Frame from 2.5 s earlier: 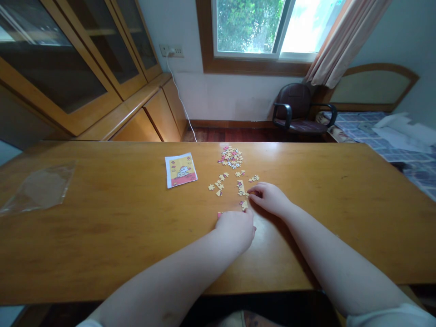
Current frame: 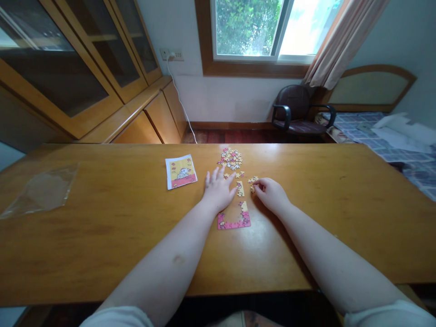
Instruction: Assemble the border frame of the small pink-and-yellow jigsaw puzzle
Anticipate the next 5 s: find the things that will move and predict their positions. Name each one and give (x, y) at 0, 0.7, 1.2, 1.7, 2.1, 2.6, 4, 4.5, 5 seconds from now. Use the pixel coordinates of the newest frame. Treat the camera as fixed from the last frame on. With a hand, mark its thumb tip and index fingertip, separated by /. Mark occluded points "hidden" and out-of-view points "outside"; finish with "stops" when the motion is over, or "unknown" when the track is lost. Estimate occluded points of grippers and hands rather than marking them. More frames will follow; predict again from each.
left hand: (236, 187)/(234, 173) (235, 185)/(237, 176) (230, 183)/(230, 176) (233, 183)/(236, 185) (268, 250)/(267, 240) (270, 251)/(262, 220) stops
right hand: (255, 187)/(252, 187) (254, 187)/(251, 187) (255, 185)/(251, 185) (238, 176)/(238, 175) (238, 178)/(236, 175) (239, 178)/(238, 177) (238, 180)/(238, 177) (239, 181)/(240, 178) (245, 175)/(244, 176)

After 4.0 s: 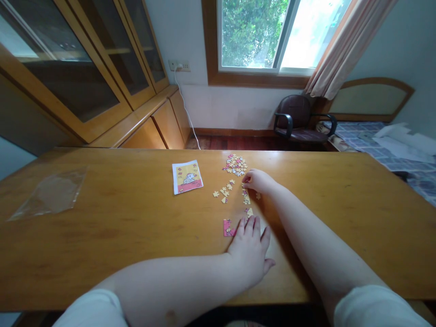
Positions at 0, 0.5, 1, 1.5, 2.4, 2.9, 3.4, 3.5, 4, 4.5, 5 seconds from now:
small yellow puzzle piece: (258, 195) (258, 195) (258, 195) (256, 194) (253, 191) (252, 193) (253, 196) (253, 197) (253, 199) (248, 205) (247, 205)
right hand: (243, 186)/(243, 183) (244, 187)/(245, 184) (250, 182)/(249, 182) (250, 186)/(245, 185) (256, 193)/(255, 189) (253, 195)/(252, 191) (255, 198)/(254, 195) (256, 198)/(255, 196) (256, 201)/(257, 200) (251, 206)/(250, 205) (252, 206)/(249, 206)

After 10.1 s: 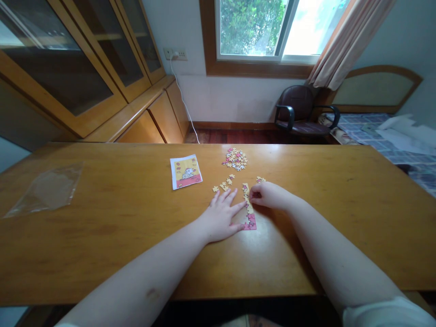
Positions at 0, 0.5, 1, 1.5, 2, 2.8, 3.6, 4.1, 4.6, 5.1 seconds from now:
left hand: (245, 227)/(247, 203) (246, 234)/(251, 221) (245, 246)/(256, 235) (245, 246)/(256, 235) (245, 246)/(256, 235) (246, 245)/(256, 233) (201, 160)/(205, 159) (216, 181)/(220, 181) (226, 197)/(225, 192) (228, 193)/(232, 195)
right hand: (253, 201)/(251, 202) (253, 191)/(246, 191) (257, 191)/(244, 193) (254, 190)/(244, 186) (256, 191)/(245, 187) (256, 190)/(246, 183) (262, 173)/(258, 172) (259, 173)/(257, 173) stops

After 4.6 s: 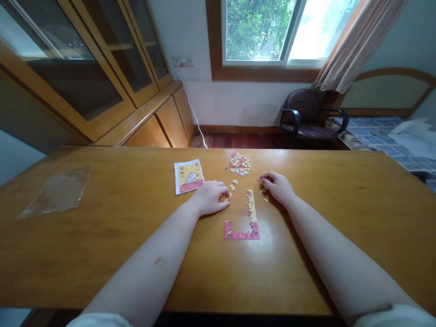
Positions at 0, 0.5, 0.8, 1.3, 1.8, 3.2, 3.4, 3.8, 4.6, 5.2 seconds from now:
tapered yellow puzzle piece: (226, 201) (226, 201) (226, 201) (226, 201) (225, 198) (227, 190) stops
left hand: (229, 203)/(228, 198) (231, 199)/(235, 201) (227, 190)/(229, 191) (220, 187)/(223, 187) (229, 201)/(223, 197) (228, 191)/(229, 184) (228, 195)/(231, 182) (225, 195)/(229, 184) (225, 187)/(229, 185) (225, 186)/(229, 186)

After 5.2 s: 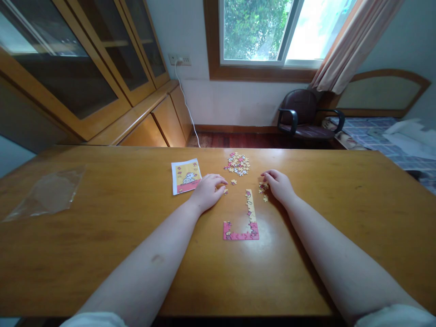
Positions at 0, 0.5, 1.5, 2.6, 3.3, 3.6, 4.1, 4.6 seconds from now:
left hand: (223, 187)/(227, 186) (222, 186)/(226, 186) (226, 194)/(226, 192) (226, 193)/(223, 192) (213, 178)/(214, 176) (205, 171)/(208, 171) (206, 178)/(209, 178) (211, 187)/(215, 187)

